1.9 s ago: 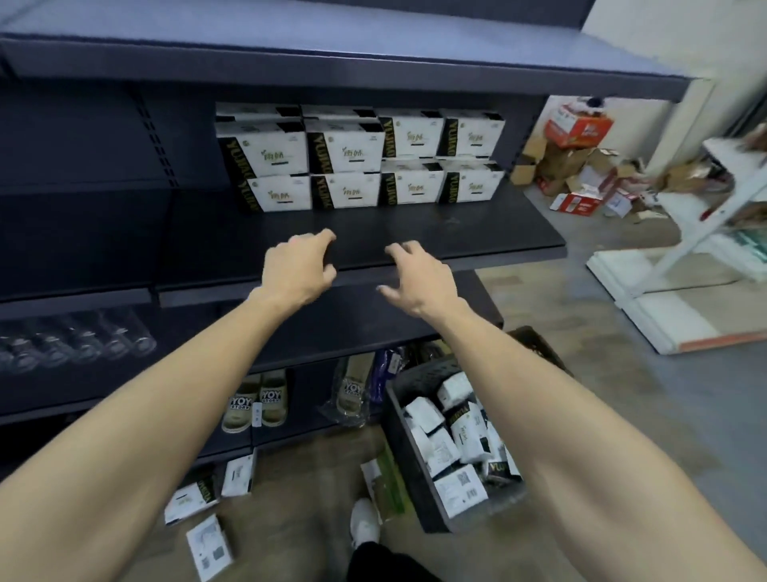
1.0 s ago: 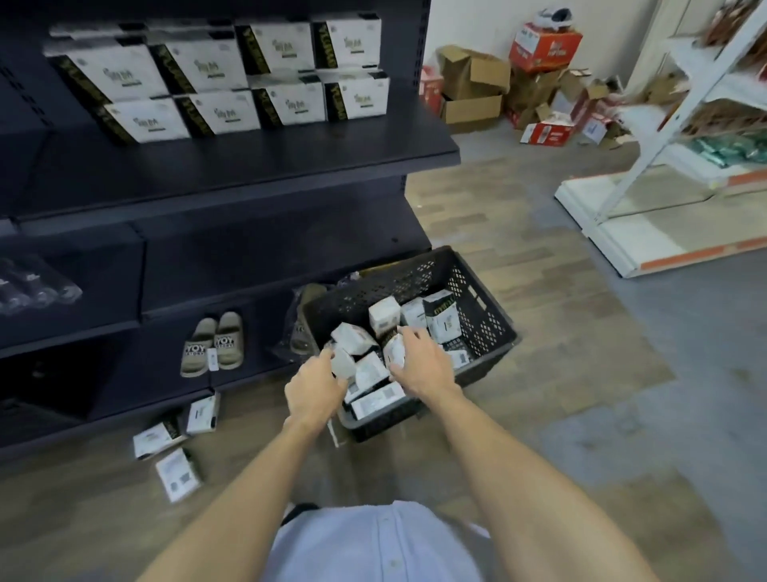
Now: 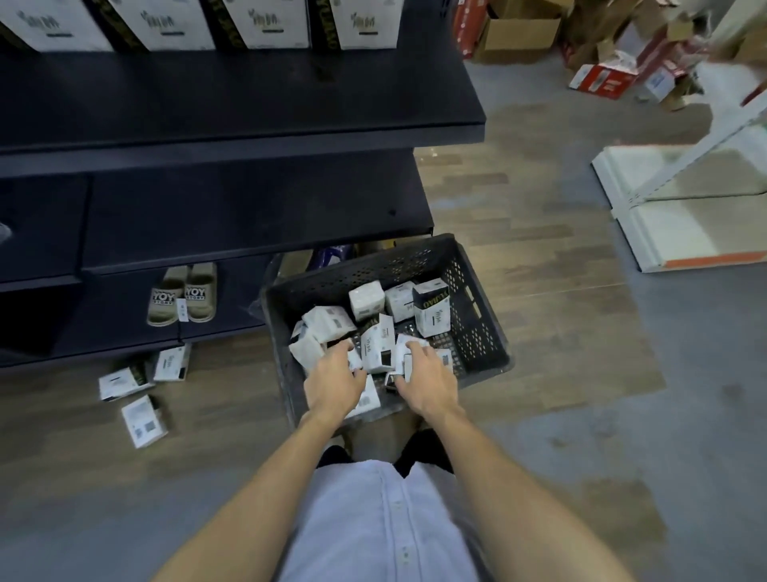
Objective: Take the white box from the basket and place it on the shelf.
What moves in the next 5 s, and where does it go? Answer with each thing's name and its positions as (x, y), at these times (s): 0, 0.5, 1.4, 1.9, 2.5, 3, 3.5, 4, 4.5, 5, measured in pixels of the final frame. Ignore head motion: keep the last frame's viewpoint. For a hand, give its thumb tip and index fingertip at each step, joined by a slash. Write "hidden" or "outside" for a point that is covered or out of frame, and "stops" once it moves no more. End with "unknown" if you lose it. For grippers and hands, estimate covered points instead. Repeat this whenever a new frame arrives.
white tissue box with black stripe: (441, 359) (441, 359) (421, 362) (433, 361) (415, 330) (390, 279) (362, 246) (379, 249) (294, 230) outside
left hand: (357, 366)/(350, 343) (390, 352)/(369, 334) (384, 374)/(371, 353) (429, 372)/(408, 349) (426, 336)/(402, 319) (408, 299)/(378, 271) (335, 270)/(306, 189) (362, 272)/(361, 217) (277, 264)/(233, 154) (13, 287)/outside
right hand: (397, 375)/(409, 344) (435, 341)/(427, 314) (437, 366)/(428, 350) (460, 368)/(453, 356) (422, 313)/(424, 320) (383, 262)/(395, 268) (384, 240)/(372, 215) (414, 266)/(390, 196) (315, 254)/(307, 168) (26, 254)/outside

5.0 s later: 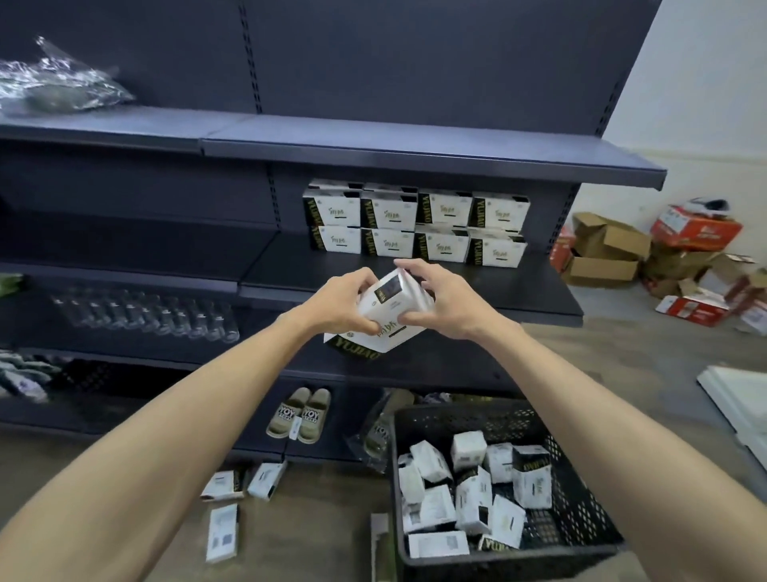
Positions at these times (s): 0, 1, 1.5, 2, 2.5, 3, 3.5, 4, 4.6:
white tissue box with black stripe: (381, 314) (428, 262) (455, 236) (445, 218) stops
left hand: (378, 333)/(379, 297) (400, 268)/(402, 238) (438, 234)/(436, 213) (426, 215)/(428, 198) (417, 208)/(419, 196) (425, 230)/(424, 205) (439, 383)/(435, 363) (432, 457)/(426, 437) (419, 466)/(424, 455)
right hand: (399, 319)/(397, 259) (449, 265)/(451, 237) (470, 237)/(484, 220) (457, 218)/(467, 203) (453, 218)/(461, 201) (463, 230)/(478, 206) (466, 374)/(473, 354) (451, 447)/(460, 428) (439, 472)/(424, 440)

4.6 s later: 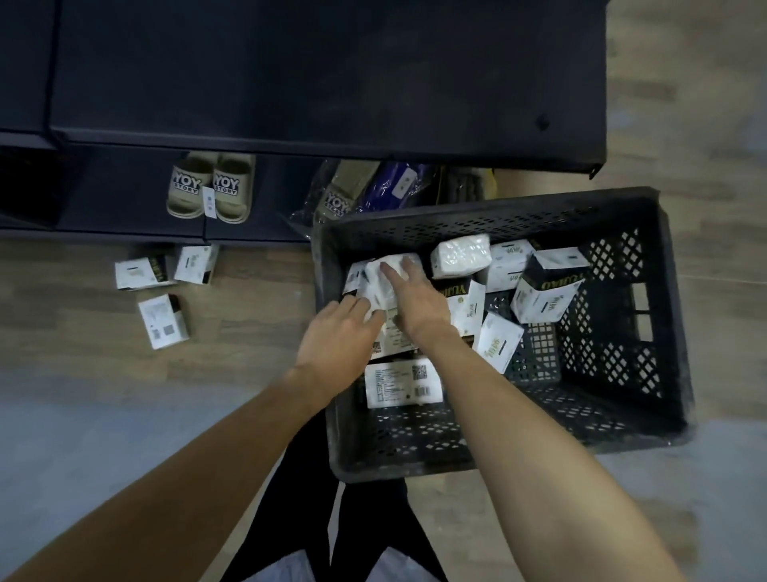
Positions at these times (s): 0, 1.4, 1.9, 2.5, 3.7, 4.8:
white tissue box with black stripe: (388, 280) (520, 168) hidden hidden hidden hidden
left hand: (368, 335)/(378, 312) (405, 236)/(482, 79) unknown

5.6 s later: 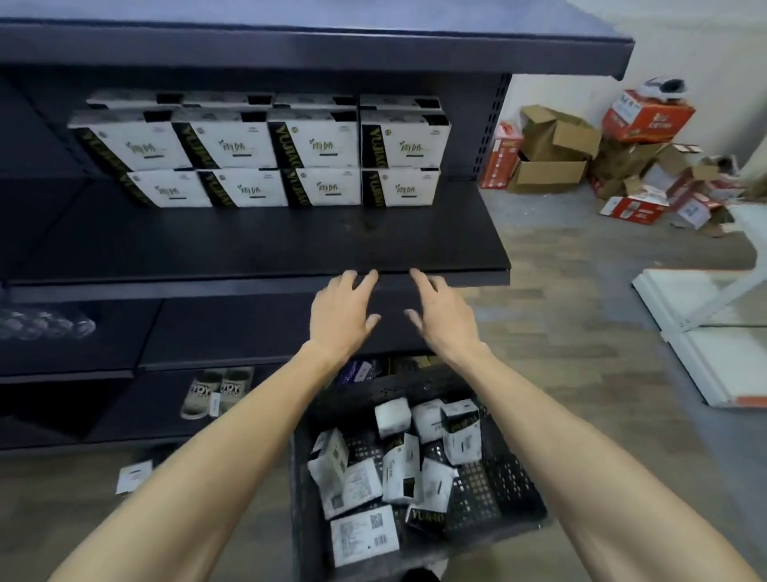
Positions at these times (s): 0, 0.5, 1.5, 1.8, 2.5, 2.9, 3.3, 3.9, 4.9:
white tissue box with black stripe: (328, 460) (336, 455) (353, 445) (363, 446) (367, 447) (359, 483) (362, 485) (374, 455) (132, 387)
left hand: (378, 314)/(371, 269) (368, 440)/(358, 403) (365, 490)/(374, 457) (362, 487)/(353, 471) (371, 459)/(357, 463) (375, 509)/(364, 508) (352, 506)/(343, 459) (363, 469)/(356, 429) (122, 396)/(102, 318)
right hand: (410, 309)/(415, 270) (403, 420)/(409, 384) (386, 483)/(388, 445) (387, 477)/(381, 444) (385, 448)/(389, 440) (377, 485)/(383, 463) (377, 484)/(383, 465) (383, 466)/(407, 431) (194, 378)/(230, 318)

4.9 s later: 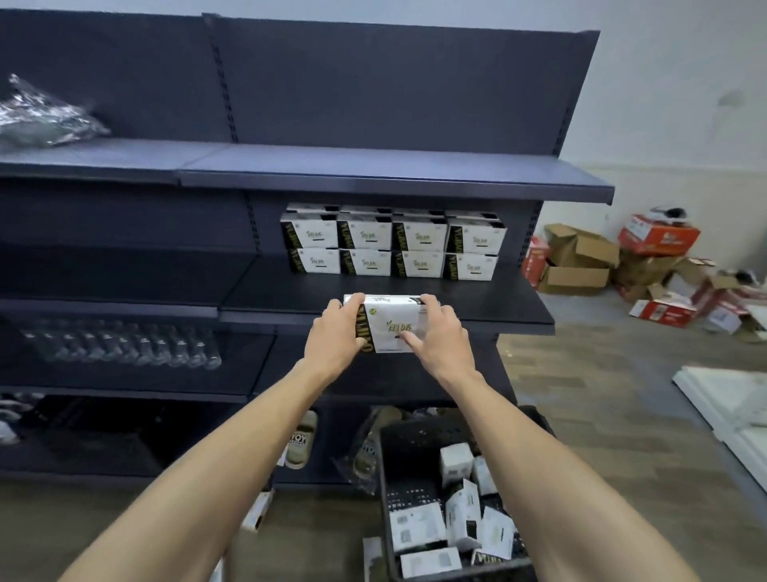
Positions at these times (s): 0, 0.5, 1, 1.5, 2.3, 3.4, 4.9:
white tissue box with black stripe: (389, 322) (307, 293) (317, 290) (315, 277) (317, 272) (312, 269) (312, 269)
left hand: (363, 339)/(364, 297) (274, 301)/(278, 270) (290, 291)/(293, 267) (292, 278)/(293, 256) (293, 273)/(294, 250) (394, 313)/(399, 291) (509, 468)/(503, 451)
right hand: (399, 333)/(419, 304) (311, 298)/(328, 277) (323, 287)/(335, 266) (323, 276)/(331, 259) (320, 269)/(329, 253) (444, 315)/(456, 296) (535, 505)/(537, 484)

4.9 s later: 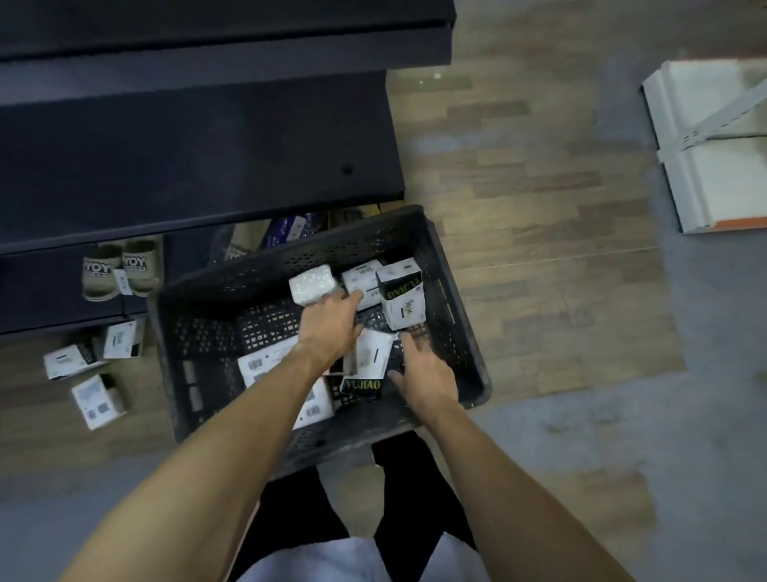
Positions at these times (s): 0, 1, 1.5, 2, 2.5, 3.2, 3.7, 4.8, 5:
white tissue box with black stripe: (401, 294) (383, 306) (309, 337) (232, 357) (143, 380) outside outside outside outside
left hand: (361, 323)/(357, 295) (365, 298)/(381, 271) (253, 357)/(262, 306) (147, 408)/(118, 368) (24, 460)/outside outside outside outside outside
right hand: (392, 370)/(402, 335) (404, 356)/(418, 324) (330, 380)/(341, 333) (260, 394)/(265, 355) (180, 432)/(167, 399) outside outside outside outside

